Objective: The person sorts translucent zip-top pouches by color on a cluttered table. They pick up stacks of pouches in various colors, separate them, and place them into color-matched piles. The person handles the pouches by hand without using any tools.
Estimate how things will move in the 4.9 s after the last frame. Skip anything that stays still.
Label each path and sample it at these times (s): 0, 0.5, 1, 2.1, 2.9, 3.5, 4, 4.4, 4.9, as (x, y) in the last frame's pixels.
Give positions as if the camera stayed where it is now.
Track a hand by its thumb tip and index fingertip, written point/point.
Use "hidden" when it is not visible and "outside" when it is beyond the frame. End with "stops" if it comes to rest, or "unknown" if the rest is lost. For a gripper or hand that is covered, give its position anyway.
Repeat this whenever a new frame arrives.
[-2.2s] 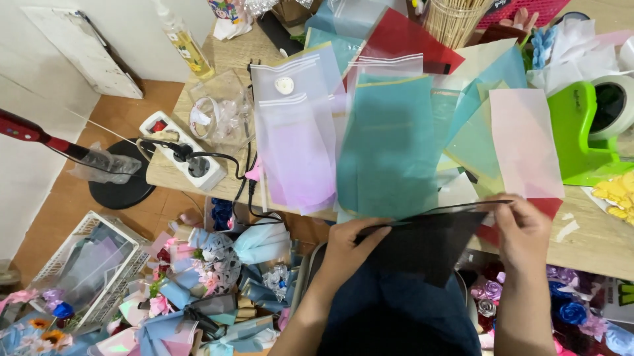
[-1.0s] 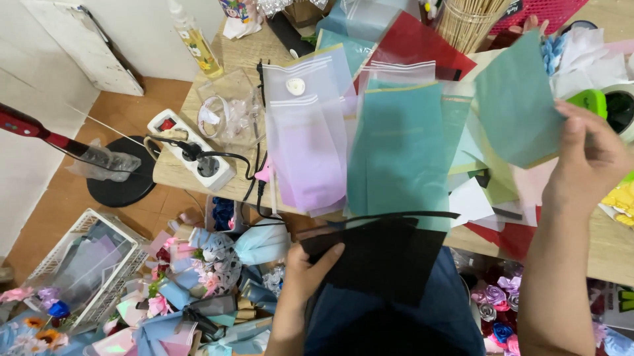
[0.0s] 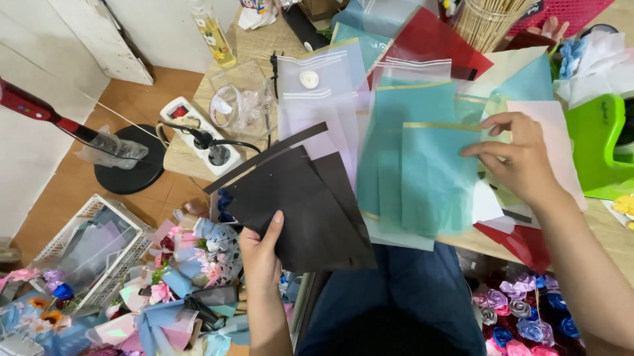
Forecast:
stack of black pouches: (297, 208) (332, 192) (300, 188) (491, 180) (443, 180) stops
small teal gold-edged pouch: (439, 178) (412, 175) (452, 168) (575, 205) (555, 197) (536, 189) stops
stack of teal pouches: (406, 148) (418, 152) (441, 146) (573, 181) (548, 176) (527, 173) stops
stack of pale blue white-striped pouches: (414, 70) (414, 70) (414, 70) (414, 70) (414, 70) (404, 134) (436, 136) (414, 135) (437, 131)
stack of lilac pouches: (319, 114) (319, 114) (319, 114) (319, 114) (319, 114) (306, 135) (309, 135) (313, 135) (310, 122)
left hand: (278, 215)/(274, 200) (305, 204)/(299, 197) (280, 205)/(272, 195) (453, 182)/(496, 148) (320, 207)/(334, 191) (328, 202)/(336, 170) (317, 220)/(327, 177) (376, 210)/(336, 169) (340, 170)/(334, 161)
right hand: (473, 147)/(463, 153) (434, 168)/(487, 138) (473, 165)/(483, 152) (593, 210)/(602, 198) unknown

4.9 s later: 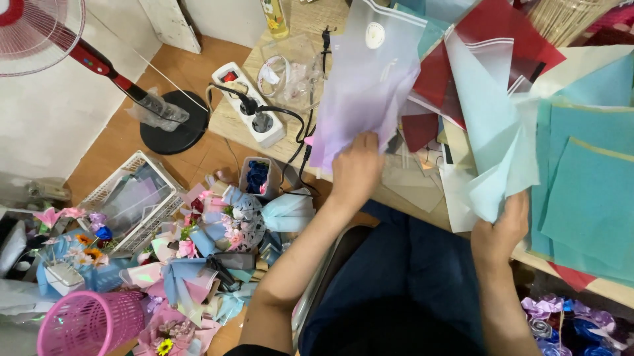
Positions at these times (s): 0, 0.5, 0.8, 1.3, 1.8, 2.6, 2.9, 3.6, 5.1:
stack of black pouches: (505, 165) (505, 165) (505, 165) (505, 165) (505, 165) (505, 165) (505, 165) (533, 172) (521, 164)
stack of pale blue white-striped pouches: (493, 124) (457, 128) (477, 131) stops
stack of lilac pouches: (365, 94) (359, 78) (357, 74) (310, 50) (318, 46) (382, 65) (404, 114) (386, 120) (381, 115)
dark grey translucent pouch: hidden (377, 126) (377, 126) (381, 100) (365, 112) (360, 91) (358, 83) hidden hidden
left hand: (379, 153)/(375, 142) (328, 124)/(329, 126) (316, 119)/(316, 112) (259, 83)/(257, 54) (294, 80)/(274, 39) (363, 115)/(373, 96) (383, 171)/(400, 149) (408, 138)/(381, 104) (428, 158)/(425, 125)
right hand: (500, 198)/(516, 172) (426, 235)/(442, 176) (353, 181)/(377, 115) (390, 131)/(398, 112) (365, 160)/(383, 119) (364, 169)/(385, 142) (471, 224)/(467, 193) (519, 214)/(551, 190) (516, 196)/(542, 167)

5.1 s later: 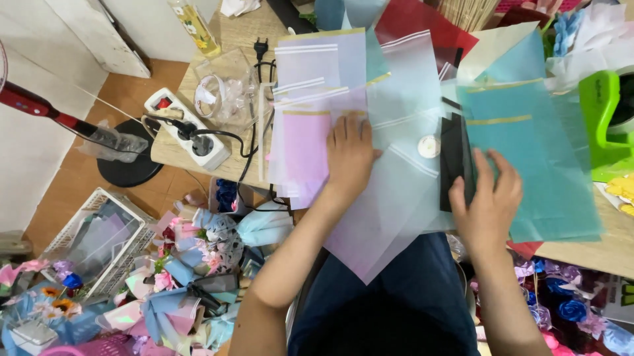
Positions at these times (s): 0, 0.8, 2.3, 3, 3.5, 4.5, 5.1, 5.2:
stack of black pouches: (454, 156) (454, 156) (454, 156) (454, 156) (454, 156) (478, 163) (507, 161) (507, 161)
small teal gold-edged pouch: (505, 163) (505, 163) (505, 163) (505, 163) (510, 161) (553, 154) (422, 166) (409, 162)
stack of teal pouches: (525, 158) (525, 158) (525, 158) (525, 158) (528, 156) (548, 138) (435, 145) (425, 144)
stack of lilac pouches: (319, 124) (306, 127) (297, 127) (305, 116) stops
left hand: (376, 156)/(365, 126) (331, 120)/(333, 113) (341, 119)/(339, 120) (376, 141)/(350, 107) (392, 146)/(372, 103) (486, 193)/(453, 163) (406, 156)/(407, 142) (397, 155)/(399, 141)
right hand: (456, 183)/(472, 153) (388, 198)/(415, 165) (421, 211)/(428, 178) (465, 185)/(494, 160) (505, 189)/(512, 166) (546, 194)/(543, 182) (509, 187)/(521, 175) (505, 182)/(544, 173)

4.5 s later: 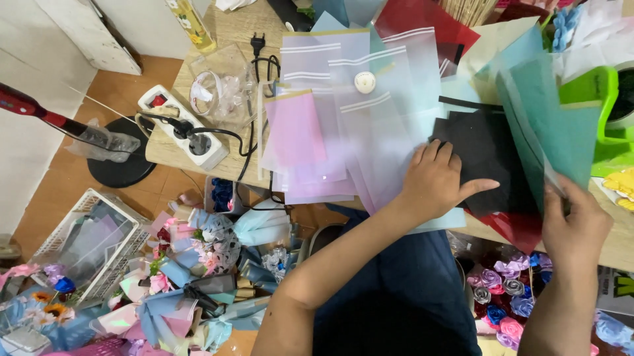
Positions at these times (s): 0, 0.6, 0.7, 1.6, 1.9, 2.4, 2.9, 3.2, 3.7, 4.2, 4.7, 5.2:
stack of black pouches: (482, 158) (511, 156) (511, 156) (496, 158) (485, 162) (539, 124) (443, 101) (408, 99) stops
small teal gold-edged pouch: (560, 148) (431, 162) (417, 158) (406, 133) (397, 127) (384, 120) hidden hidden hidden hidden hidden hidden
stack of teal pouches: (550, 133) (441, 140) (431, 139) (416, 113) (374, 130) (388, 119) (358, 125) (337, 139) (338, 138) (339, 140) stops
pale pink pouch: hidden (548, 103) (548, 103) (548, 103) (548, 103) (548, 103) (548, 103) (514, 113) (498, 156) (503, 155) (494, 171) (499, 147)
bundle of mixed-color pouches: (490, 59) (490, 59) (490, 59) (490, 59) (490, 59) (490, 59) (490, 59) (490, 59) (490, 59) (490, 59) (512, 61) (508, 67)
left hand: (492, 189)/(457, 159) (411, 152)/(410, 138) (401, 151)/(402, 137) (384, 138)/(380, 142) (382, 126)/(408, 120) (393, 126)/(416, 116) (371, 147)/(391, 137) (352, 162)/(371, 152) (346, 166)/(363, 155) (346, 167)/(362, 155) (342, 165)/(357, 154) (346, 161)/(358, 150)
right hand: (549, 189)/(545, 177) (513, 182)/(525, 170) (508, 178)/(547, 168) (507, 159)/(542, 141) (488, 183)/(541, 155) (562, 141)/(570, 144) (538, 109)/(537, 102) (506, 157)/(515, 139) (478, 136)/(532, 83) (487, 139)/(523, 86) (469, 133)/(469, 104) (510, 117)/(532, 126)

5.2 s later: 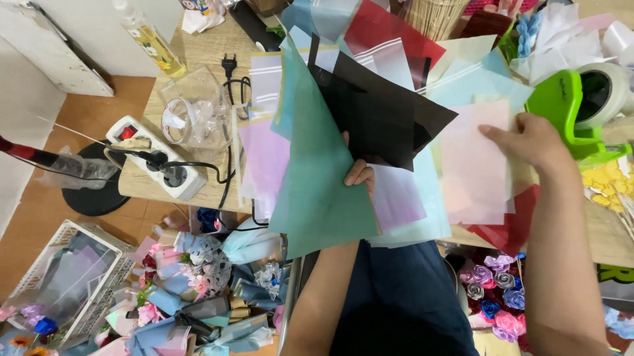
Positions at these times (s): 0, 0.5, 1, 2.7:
stack of black pouches: (381, 111) (385, 110) (380, 108) (451, 110)
stack of teal pouches: (317, 163) (319, 161) (317, 156) (374, 115)
pale pink pouch: (475, 163) (465, 169) (526, 161) hidden
bundle of mixed-color pouches: (475, 89) (466, 89) (504, 92) hidden
left hand: (327, 179)/(338, 166) (321, 172)/(331, 160) (315, 173)/(323, 161) (372, 135)/(369, 129)
right hand: (483, 126)/(505, 133) (460, 121)/(477, 110) (538, 108)/(547, 98) unknown

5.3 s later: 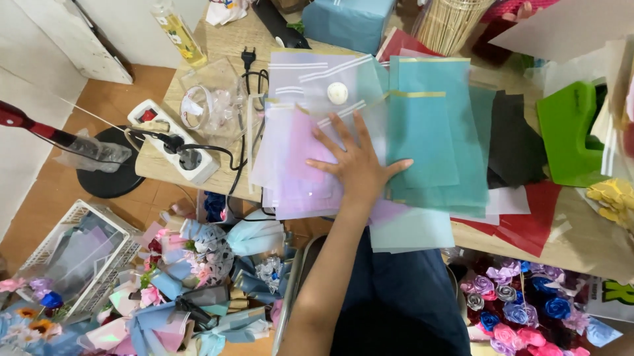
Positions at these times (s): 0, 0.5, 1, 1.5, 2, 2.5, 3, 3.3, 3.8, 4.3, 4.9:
pale pink pouch: hidden hidden (497, 200) (496, 195) (491, 192) (489, 192) (495, 194) (488, 182) (501, 182) (380, 182) (309, 166)
bundle of mixed-color pouches: hidden (511, 140) (452, 141) (452, 143) (451, 145) (446, 148) stops
left hand: (412, 167)/(354, 118) (406, 166)/(352, 125) (365, 166)/(351, 129) (362, 174)/(348, 134) (362, 176)/(337, 130) (393, 162)/(389, 136) (387, 164)/(368, 137) (387, 156)/(385, 141) (456, 207)/(442, 173) (355, 162)/(339, 137) (274, 159)/(238, 112)

